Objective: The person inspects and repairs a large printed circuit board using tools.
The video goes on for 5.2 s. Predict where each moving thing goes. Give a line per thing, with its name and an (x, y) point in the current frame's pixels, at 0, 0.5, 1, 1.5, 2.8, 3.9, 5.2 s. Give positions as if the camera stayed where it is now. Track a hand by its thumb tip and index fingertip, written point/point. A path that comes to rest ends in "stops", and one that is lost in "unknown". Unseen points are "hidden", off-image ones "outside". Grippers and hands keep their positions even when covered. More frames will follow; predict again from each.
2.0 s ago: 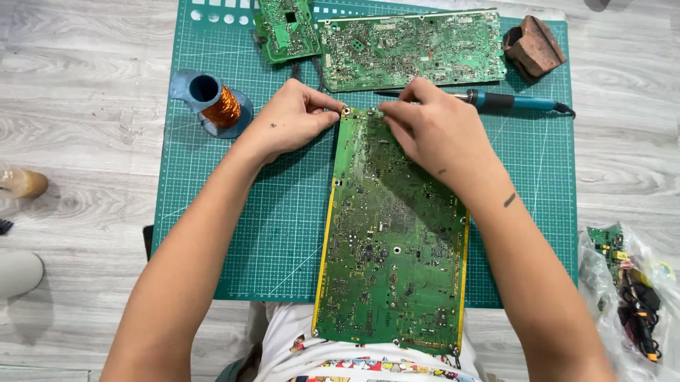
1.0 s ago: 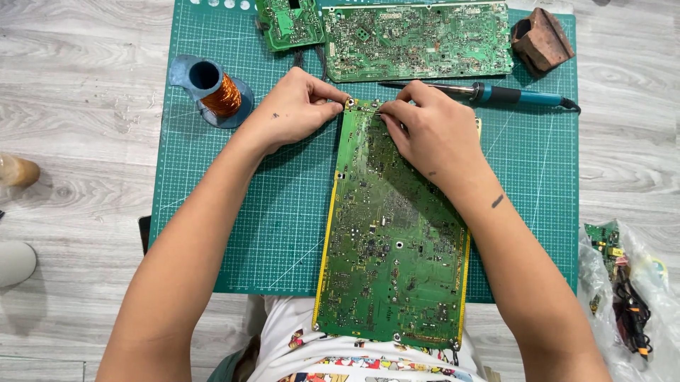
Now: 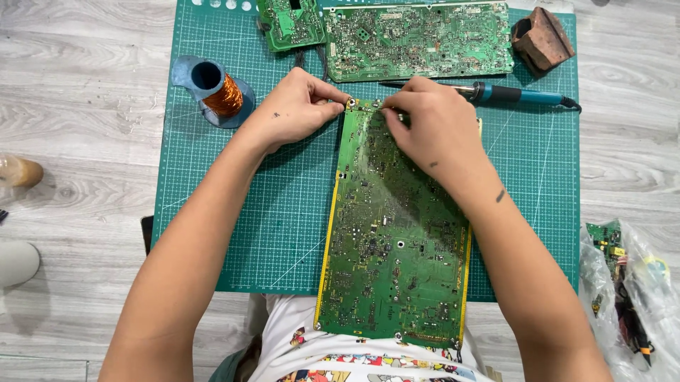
right hand: (388, 111)/(390, 107) (392, 116)/(392, 110) (389, 117)/(390, 111) (389, 115)/(390, 112) (384, 117)/(391, 113) (383, 116)/(393, 122) (380, 115)/(384, 111)

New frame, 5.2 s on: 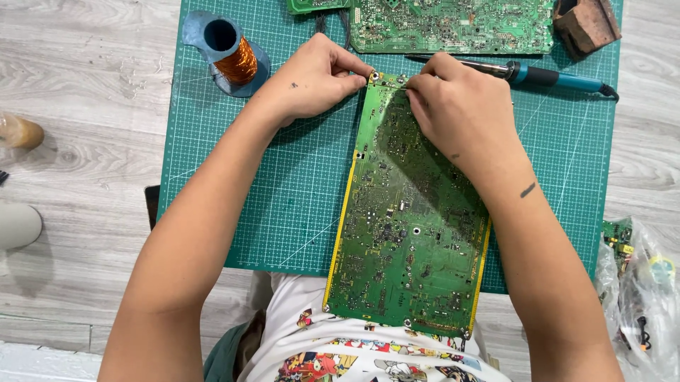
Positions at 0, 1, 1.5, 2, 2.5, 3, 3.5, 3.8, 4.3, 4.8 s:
left hand: (362, 82)/(373, 72) (361, 82)/(372, 72) (361, 80)/(372, 70) (362, 80)/(372, 72) (362, 83)/(353, 83) (359, 83)/(351, 84) (361, 85)/(354, 84) (362, 79)/(359, 76) (353, 80)/(361, 75) (354, 79)/(363, 72)
right hand: (408, 93)/(413, 88) (414, 96)/(417, 96) (412, 88)/(420, 87) (419, 87)/(424, 76) (430, 85)/(435, 76) (431, 89)/(436, 82) (440, 90)/(443, 84) (444, 85)/(447, 80) (493, 100)/(487, 88) (532, 127)/(534, 98)

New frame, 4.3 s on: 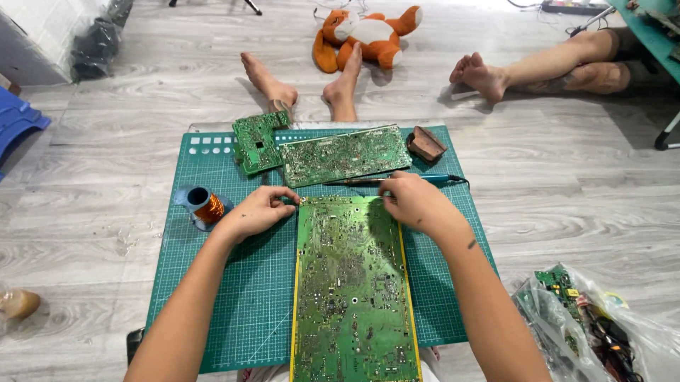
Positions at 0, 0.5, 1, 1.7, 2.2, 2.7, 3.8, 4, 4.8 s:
large green circuit board with yellow edges: (353, 284) (353, 284) (353, 294) (316, 297) (294, 304) (297, 299) (293, 292) stops
blue spool of copper wire: (205, 207) (205, 207) (205, 207) (205, 207) (205, 207) (205, 207) (185, 196) (182, 168) (187, 180)
metal tweezers: hidden (419, 201) (428, 232) stops
left hand: (294, 211)/(300, 207) (293, 210)/(300, 204) (290, 210)/(298, 207) (310, 193)/(323, 188) (334, 221)/(361, 216) (338, 226)/(344, 211) (175, 185)/(166, 180) (158, 155)/(165, 163) (196, 174)/(181, 148)
right hand: (386, 201)/(380, 195) (421, 211)/(415, 194) (422, 354)/(383, 301) (358, 349)/(339, 311) outside/(293, 343) (284, 376)/(291, 336) (247, 232)/(247, 230) (251, 238)/(250, 234) (317, 206)/(307, 200)

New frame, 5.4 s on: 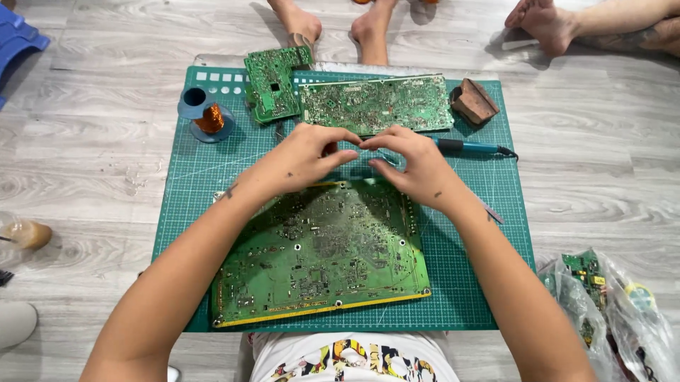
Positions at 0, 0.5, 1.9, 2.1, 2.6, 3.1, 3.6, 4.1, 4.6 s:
metal tweezers: (487, 208) (487, 208) (487, 208) (487, 208) (487, 208) (463, 181) (433, 202) (418, 203) (419, 204)
left hand: (354, 156)/(357, 144) (315, 176)/(313, 153) (372, 166)/(343, 170) (371, 168)/(345, 172) (369, 177)/(356, 177) (377, 191)/(367, 193) (379, 191)/(365, 193) (377, 194)/(364, 197) (376, 196)/(361, 201)
right hand: (371, 164)/(366, 149) (392, 172)/(385, 162) (393, 187)/(384, 176) (395, 188)/(387, 179) (389, 198)/(388, 185) (454, 190)/(457, 176) (429, 210)/(422, 196) (409, 226)/(402, 214) (409, 229)/(401, 215)

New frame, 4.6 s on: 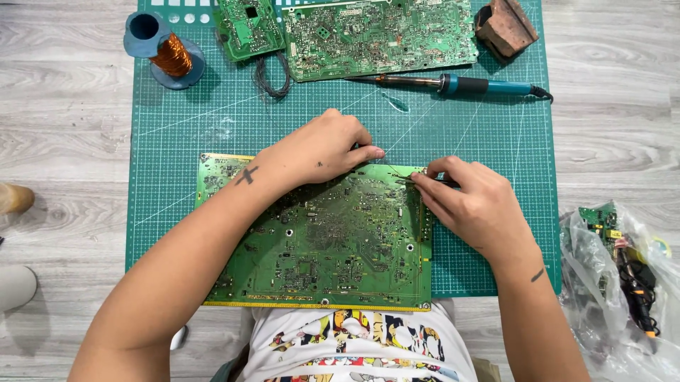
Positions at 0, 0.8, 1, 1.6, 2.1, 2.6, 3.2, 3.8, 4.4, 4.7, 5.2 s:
metal tweezers: (440, 181) (440, 181) (437, 180) (432, 180) (430, 183) (427, 186) (425, 182) (426, 180) (466, 147) (479, 149) (479, 149)
right hand: (421, 194)/(413, 179) (420, 192)/(411, 175) (418, 192)/(408, 174) (423, 191)/(404, 169) (421, 192)/(403, 176) (417, 192)/(401, 176) (416, 192)/(400, 175) (418, 192)/(402, 174) (452, 152)/(447, 136) (419, 179)/(405, 161) (420, 187)/(402, 171)

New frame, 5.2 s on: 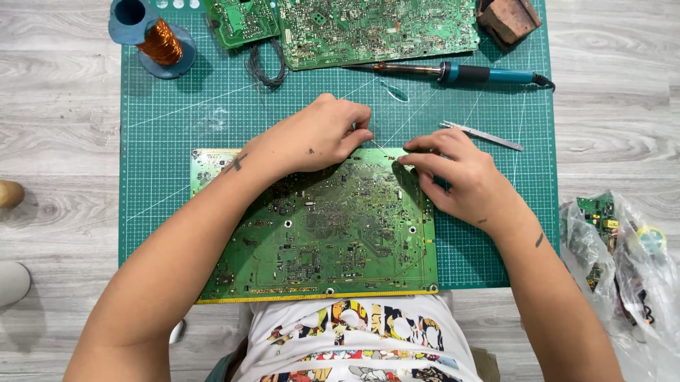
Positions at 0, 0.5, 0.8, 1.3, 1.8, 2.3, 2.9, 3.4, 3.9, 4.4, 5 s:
left hand: (371, 136)/(358, 135) (370, 138)/(356, 137) (370, 140)/(354, 139) (362, 150)/(349, 147) (356, 154)/(343, 154) (347, 155)/(331, 155) (346, 158)/(329, 156) (346, 159)/(329, 156) (347, 160)/(329, 158) (369, 162)/(344, 153) (356, 165)/(340, 167)
right hand: (421, 175)/(403, 158) (421, 182)/(398, 161) (421, 181)/(398, 161) (420, 181)/(401, 162) (420, 182)/(401, 162) (421, 180)/(402, 161) (421, 175)/(403, 158) (400, 185)/(385, 157) (400, 185)/(381, 159) (402, 185)/(381, 160) (405, 183)/(381, 160)

